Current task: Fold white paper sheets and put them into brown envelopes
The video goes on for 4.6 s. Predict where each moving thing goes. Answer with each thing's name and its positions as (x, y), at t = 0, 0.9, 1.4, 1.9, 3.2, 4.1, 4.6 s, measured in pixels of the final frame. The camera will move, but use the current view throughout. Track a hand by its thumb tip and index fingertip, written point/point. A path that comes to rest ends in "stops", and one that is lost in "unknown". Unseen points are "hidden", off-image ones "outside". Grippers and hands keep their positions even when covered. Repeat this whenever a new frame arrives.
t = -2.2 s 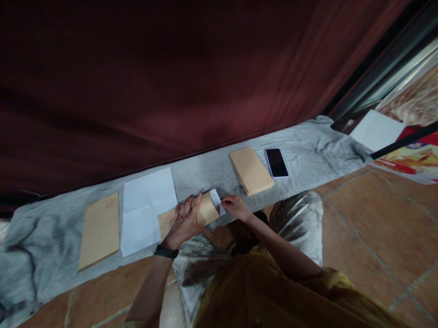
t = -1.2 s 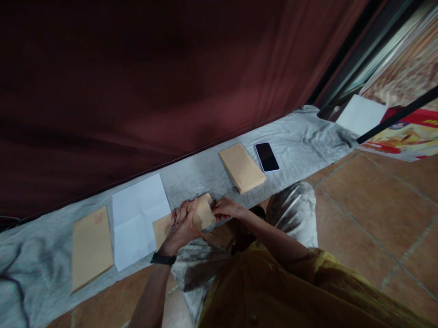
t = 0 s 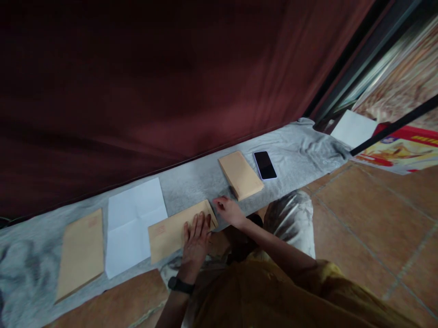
brown envelope: (182, 231) (194, 195) (205, 194) stops
left hand: (206, 233)/(209, 217) (196, 234)/(206, 216) (214, 223)/(211, 210) (212, 224)/(211, 213) (222, 222)/(217, 207) (212, 230)/(213, 212) (212, 236)/(206, 220)
right hand: (217, 206)/(212, 204) (218, 197)/(222, 200) (221, 203)/(219, 199) (225, 217)/(218, 210) (223, 215)/(215, 207) (222, 220)/(216, 205) (225, 220)/(220, 205)

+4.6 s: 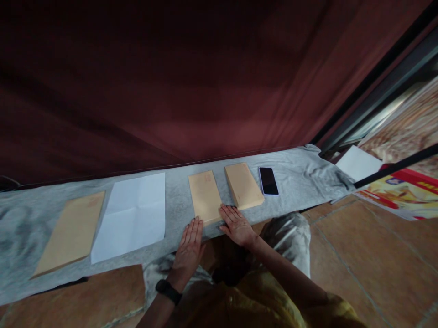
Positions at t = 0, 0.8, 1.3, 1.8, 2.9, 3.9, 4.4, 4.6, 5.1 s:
left hand: (204, 241)/(202, 222) (202, 226)/(202, 221) (202, 223)/(202, 220) (201, 221)/(201, 221) (214, 239)/(217, 222) (215, 237)/(205, 220) (218, 235)/(217, 216) (212, 238)/(212, 217) (213, 237)/(210, 219)
right hand: (221, 228)/(219, 210) (221, 218)/(218, 211) (221, 216)/(219, 214) (221, 214)/(219, 213) (216, 227)/(211, 216) (222, 229)/(217, 215) (223, 228)/(217, 216) (220, 229)/(215, 216) (219, 231)/(215, 216)

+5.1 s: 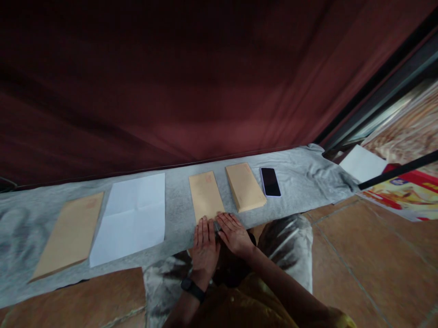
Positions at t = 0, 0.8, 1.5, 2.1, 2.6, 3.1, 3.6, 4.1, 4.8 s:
brown envelope: (207, 196) (206, 197) (206, 197) (205, 197) (209, 187) (211, 192) (203, 195) stops
left hand: (214, 239)/(211, 221) (204, 227)/(203, 221) (203, 220)/(195, 216) (207, 218)/(203, 222) (201, 208)/(205, 213) (212, 219)/(207, 220) (202, 216)/(196, 218) (199, 218)/(196, 214) (212, 234)/(212, 219)
right hand: (220, 233)/(216, 218) (224, 227)/(220, 216) (223, 226)/(219, 216) (218, 227)/(212, 214) (220, 207)/(216, 201) (220, 207)/(212, 209) (220, 218)/(214, 222) (214, 231)/(210, 218) (217, 231)/(212, 217)

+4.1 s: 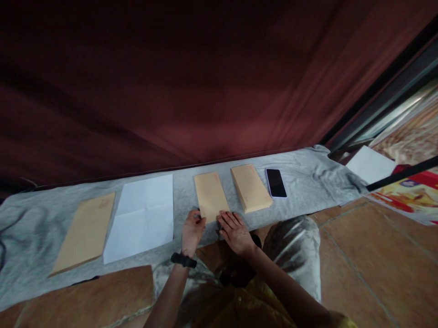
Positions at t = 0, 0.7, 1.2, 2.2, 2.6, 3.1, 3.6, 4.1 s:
left hand: (206, 218)/(203, 215) (219, 234)/(219, 220) (224, 236)/(218, 220) (221, 238)/(221, 219) (220, 238)/(212, 220) (216, 233)/(209, 216) (228, 213)/(228, 200) (226, 197)/(223, 185)
right hand: (221, 231)/(217, 218) (224, 231)/(219, 218) (230, 229)/(226, 216) (225, 231)/(221, 217) (228, 230)/(225, 216) (227, 227)/(225, 212) (218, 228)/(217, 215) (217, 230)/(216, 214)

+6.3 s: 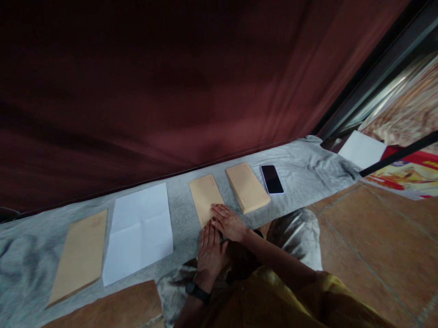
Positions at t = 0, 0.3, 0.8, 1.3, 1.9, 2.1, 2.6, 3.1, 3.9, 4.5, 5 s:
brown envelope: (207, 201) (208, 201) (209, 202) (208, 201) (208, 199) (208, 200) (209, 200) (208, 201) (209, 200) (210, 200) (220, 189)
left hand: (225, 241)/(217, 225) (225, 240)/(218, 224) (225, 240)/(220, 223) (223, 241)/(219, 224) (213, 223)/(205, 209) (211, 215)/(201, 202) (221, 234)/(217, 217) (221, 245)/(213, 228) (212, 241)/(207, 226) (205, 236)/(199, 223) (230, 220)/(225, 217)
right hand: (213, 223)/(210, 211) (212, 213)/(209, 202) (210, 202)/(207, 192) (222, 232)/(218, 217) (223, 238)/(218, 223) (223, 238)/(218, 224) (224, 236)/(218, 223) (231, 233)/(226, 219) (229, 218)/(228, 215) (221, 209)/(224, 213) (241, 206)/(239, 206)

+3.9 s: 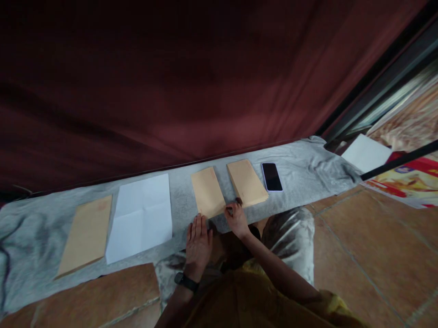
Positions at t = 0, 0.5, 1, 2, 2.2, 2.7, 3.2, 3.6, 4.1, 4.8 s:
brown envelope: (208, 192) (209, 192) (220, 182) (248, 179) stops
left hand: (209, 231)/(205, 217) (203, 226)/(198, 214) (227, 212)/(223, 209) (250, 198)/(237, 190) (248, 198)/(243, 196) (241, 195)/(232, 186) (249, 201)/(241, 190) (250, 200)/(242, 191) stops
right hand: (227, 211)/(226, 208) (219, 202)/(222, 206) (239, 200)/(237, 199) (267, 194)/(262, 195) (264, 195)/(261, 196) (267, 196)/(263, 196) (264, 197)/(261, 196) (263, 198)/(260, 195) (263, 198)/(260, 194) (266, 200)/(261, 190)

